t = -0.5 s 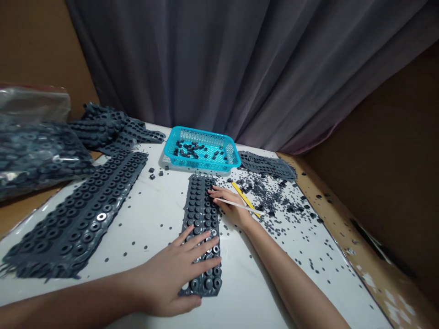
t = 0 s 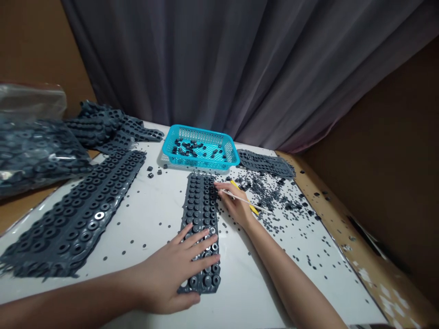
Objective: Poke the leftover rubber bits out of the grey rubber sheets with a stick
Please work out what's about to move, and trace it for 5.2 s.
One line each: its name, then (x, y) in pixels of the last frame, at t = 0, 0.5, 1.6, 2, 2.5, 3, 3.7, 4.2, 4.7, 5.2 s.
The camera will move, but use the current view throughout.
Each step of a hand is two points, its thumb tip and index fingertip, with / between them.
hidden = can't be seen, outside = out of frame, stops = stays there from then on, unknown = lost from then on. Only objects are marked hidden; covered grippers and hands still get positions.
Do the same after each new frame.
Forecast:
thin wooden stick: (241, 199) (240, 205) (245, 211) (243, 217) (241, 221) (245, 226) (245, 239) (249, 238) (247, 226) (248, 242)
right hand: (220, 192)/(214, 188) (214, 202)/(210, 201) (216, 206)/(212, 204) (215, 214)/(211, 213) (219, 202)/(213, 197) (216, 221)/(210, 220) (220, 214)/(213, 210) (217, 230)/(210, 227) (229, 210)/(221, 206) (215, 231)/(210, 229)

